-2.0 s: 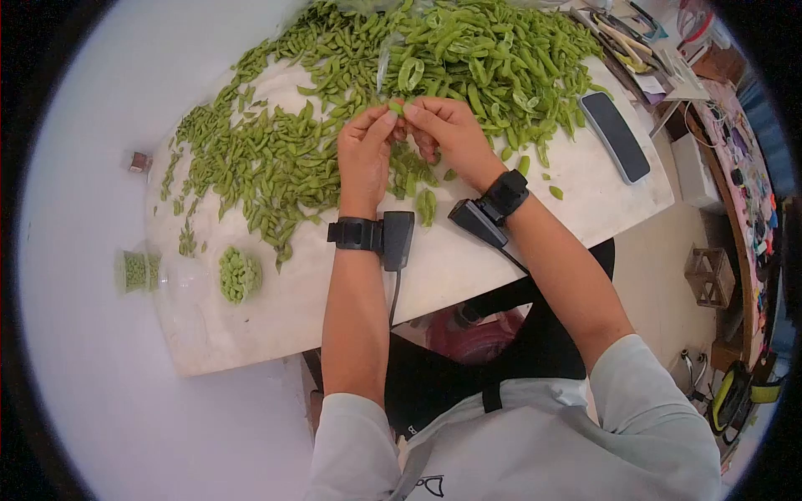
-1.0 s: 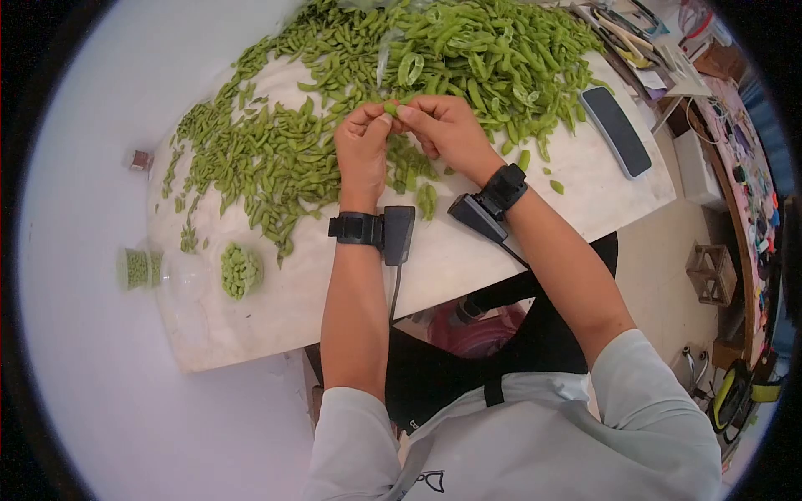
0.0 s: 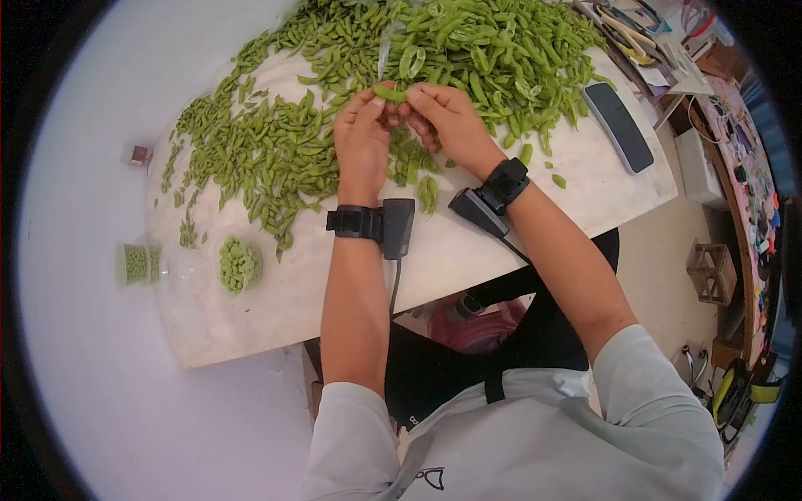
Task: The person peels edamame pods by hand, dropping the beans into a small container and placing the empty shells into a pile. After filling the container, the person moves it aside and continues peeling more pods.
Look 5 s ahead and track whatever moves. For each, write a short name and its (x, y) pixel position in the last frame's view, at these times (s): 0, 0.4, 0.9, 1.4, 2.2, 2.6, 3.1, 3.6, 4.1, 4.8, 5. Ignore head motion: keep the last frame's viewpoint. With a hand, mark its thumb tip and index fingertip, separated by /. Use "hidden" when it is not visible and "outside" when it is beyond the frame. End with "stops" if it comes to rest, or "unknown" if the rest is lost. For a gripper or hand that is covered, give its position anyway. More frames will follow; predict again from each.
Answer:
green edamame pod: (390, 94) (394, 91) (391, 93) (392, 96) (391, 96) (392, 94) (403, 97) (412, 99) stops
left hand: (378, 100)/(389, 88) (390, 100)/(398, 91) (391, 104)/(396, 96) (393, 105)/(396, 102) (386, 94)/(397, 87) (386, 96)/(399, 98) (408, 100)/(398, 81) (413, 109)/(403, 97) (410, 102)/(406, 100) (416, 107)/(410, 99) (417, 109)/(410, 98)
right hand: (409, 93)/(404, 120) (418, 87)/(408, 114) (415, 89)/(409, 115) (415, 91)/(420, 121) (415, 91)/(416, 120) (401, 100)/(404, 127) (419, 90)/(426, 127) stops

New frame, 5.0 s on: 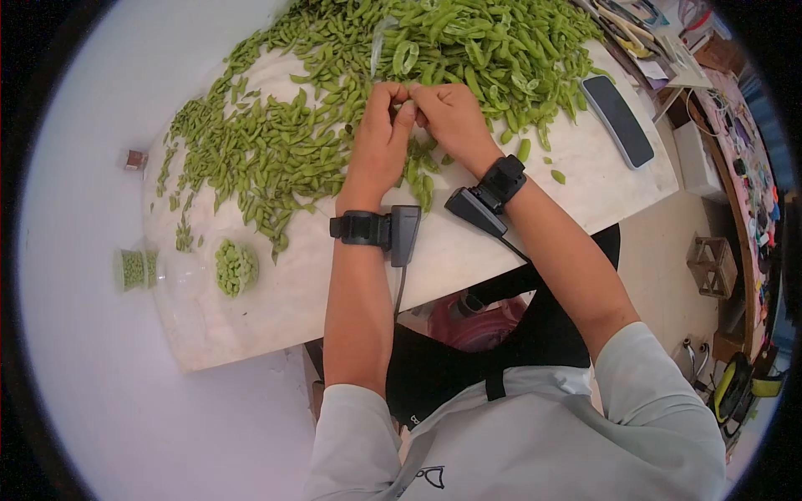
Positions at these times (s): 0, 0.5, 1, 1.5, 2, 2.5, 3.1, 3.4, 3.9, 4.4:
green edamame pod: (410, 96) (405, 93) (401, 85) (394, 85) (390, 82) (378, 84) (373, 93) (383, 86) (386, 84) (382, 95)
left hand: (411, 105)/(403, 94) (396, 96)/(388, 91) (370, 95)/(378, 96) (384, 86)/(389, 94) (377, 87)/(387, 94) (384, 87)/(389, 92) (387, 96)/(392, 91) (391, 98)/(397, 93) (396, 99)/(398, 98) (394, 105)/(397, 93)
right hand: (414, 88)/(419, 120) (413, 85)/(422, 120) (415, 79)/(408, 109) (410, 86)/(400, 113) (401, 91)/(396, 115) (400, 94)/(399, 109) (398, 99)/(398, 114) (409, 88)/(410, 112) (412, 86)/(415, 110) (407, 92)/(415, 116)

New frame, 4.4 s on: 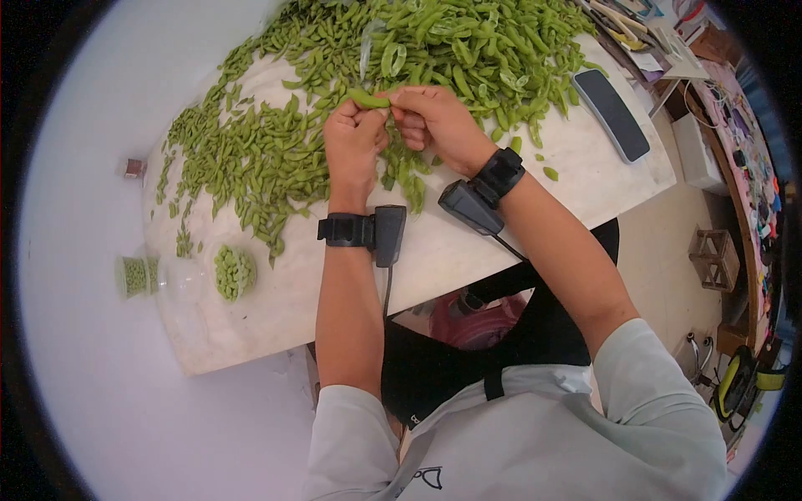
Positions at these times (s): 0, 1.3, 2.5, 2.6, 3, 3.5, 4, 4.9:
green edamame pod: (368, 99) (388, 96) (397, 77) (417, 54) hidden hidden hidden hidden
left hand: (381, 108)/(384, 96) (386, 99)/(384, 99) (196, 233)/(212, 246) (198, 255)/(206, 261) (196, 240)/(198, 230) (274, 109)/(275, 93) (289, 88)/(293, 83) (383, 144)/(387, 128)
right hand: (393, 95)/(402, 118) (393, 91)/(406, 120) (402, 77)/(396, 85) (428, 59)/(420, 58) (481, 114)/(465, 117) (477, 126)/(462, 128) (473, 120)/(461, 121) (404, 139)/(401, 154)

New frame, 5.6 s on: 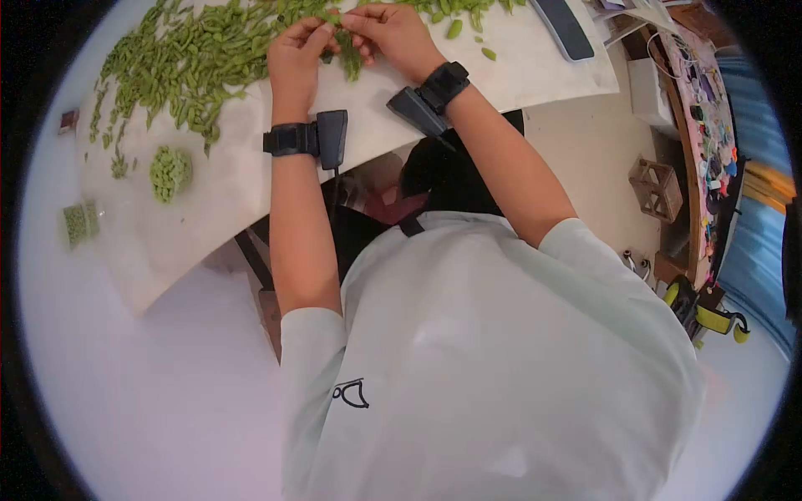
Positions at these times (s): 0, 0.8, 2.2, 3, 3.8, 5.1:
left hand: (327, 29)/(331, 27) (331, 27)/(337, 21) (334, 29)/(338, 26) (333, 26)/(334, 26) (329, 31)/(331, 30) (345, 25)/(340, 18)
right hand: (347, 21)/(342, 32) (346, 21)/(339, 30) (349, 18)/(337, 21) (348, 18)/(339, 27) (347, 23)/(341, 33) (361, 5)/(360, 36)

